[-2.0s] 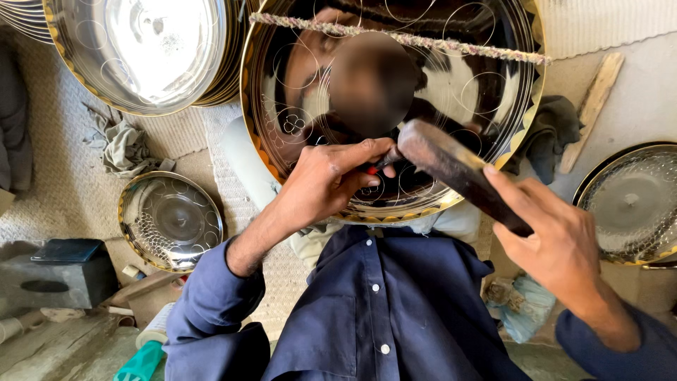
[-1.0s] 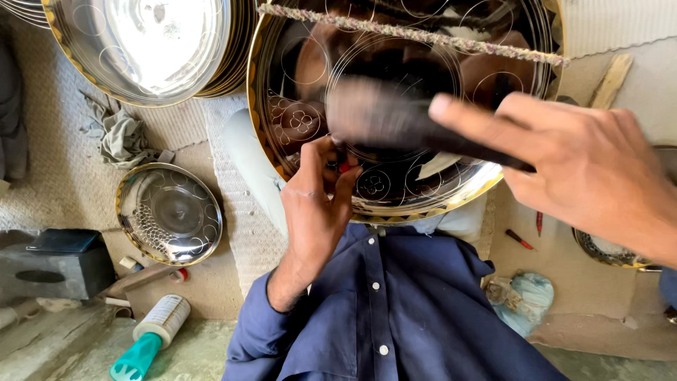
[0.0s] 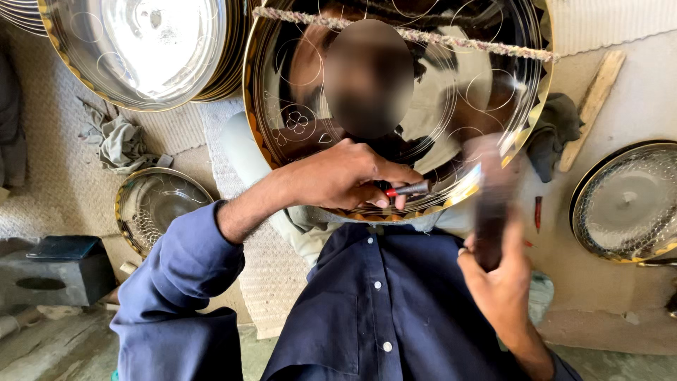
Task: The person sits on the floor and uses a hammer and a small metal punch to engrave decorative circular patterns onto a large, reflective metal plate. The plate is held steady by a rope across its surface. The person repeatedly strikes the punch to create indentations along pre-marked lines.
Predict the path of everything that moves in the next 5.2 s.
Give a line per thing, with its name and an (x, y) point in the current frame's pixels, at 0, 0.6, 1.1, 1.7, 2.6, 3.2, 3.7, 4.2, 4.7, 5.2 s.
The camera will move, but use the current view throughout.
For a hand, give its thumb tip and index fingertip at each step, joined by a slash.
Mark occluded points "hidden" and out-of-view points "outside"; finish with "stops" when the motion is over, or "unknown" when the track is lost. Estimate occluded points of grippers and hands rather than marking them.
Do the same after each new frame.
left hand: (381, 202)/(424, 181) (372, 187)/(401, 150) (369, 179)/(385, 136) (358, 177)/(348, 137) (361, 185)/(391, 148) (365, 176)/(377, 140) (375, 183)/(389, 132) (370, 183)/(382, 135) (352, 173)/(334, 137) (356, 171)/(334, 140)
right hand: (464, 253)/(493, 206) (483, 256)/(553, 199) (479, 236)/(493, 159) (487, 217)/(461, 128) (479, 243)/(496, 165) (462, 238)/(486, 158) (484, 227)/(514, 152) (502, 208)/(498, 136) (494, 156)/(456, 92) (511, 128)/(523, 45)

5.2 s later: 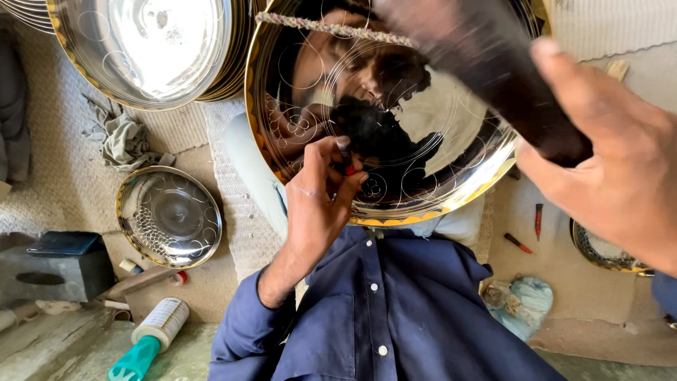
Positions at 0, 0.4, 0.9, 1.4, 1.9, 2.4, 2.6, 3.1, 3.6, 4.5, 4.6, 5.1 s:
left hand: (360, 174)/(339, 142) (369, 179)/(358, 136) (387, 195)/(410, 151) (383, 205)/(435, 186) (368, 181)/(361, 136) (356, 177)/(332, 150) (356, 176)/(328, 158) (360, 178)/(332, 160) (367, 179)/(345, 142) (372, 183)/(352, 150) (374, 184)/(356, 146) (390, 193)/(403, 147)
right hand: (519, 137)/(537, 55) (506, 182)/(469, 106) (502, 231)/(521, 157) (478, 252)/(509, 208) (509, 193)/(533, 132) (492, 153)/(432, 98) (514, 155)/(436, 111) (501, 147)/(428, 94) (532, 154)/(505, 60) (509, 164)/(455, 112) (504, 163)/(463, 100) (532, 226)/(510, 155)

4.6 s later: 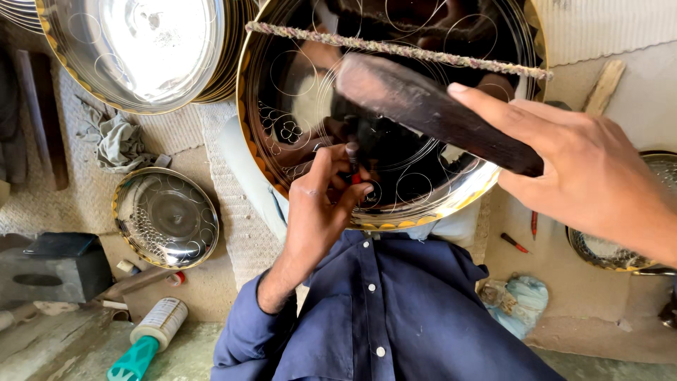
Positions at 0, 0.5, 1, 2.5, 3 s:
left hand: (369, 187)/(351, 149) (385, 195)/(397, 150) (386, 193)/(402, 153) (358, 179)/(327, 162) (365, 180)/(338, 157)
right hand: (498, 166)/(457, 103) (526, 228)/(504, 158) (502, 237)/(510, 175) (506, 120)/(426, 68) (513, 157)/(435, 103)

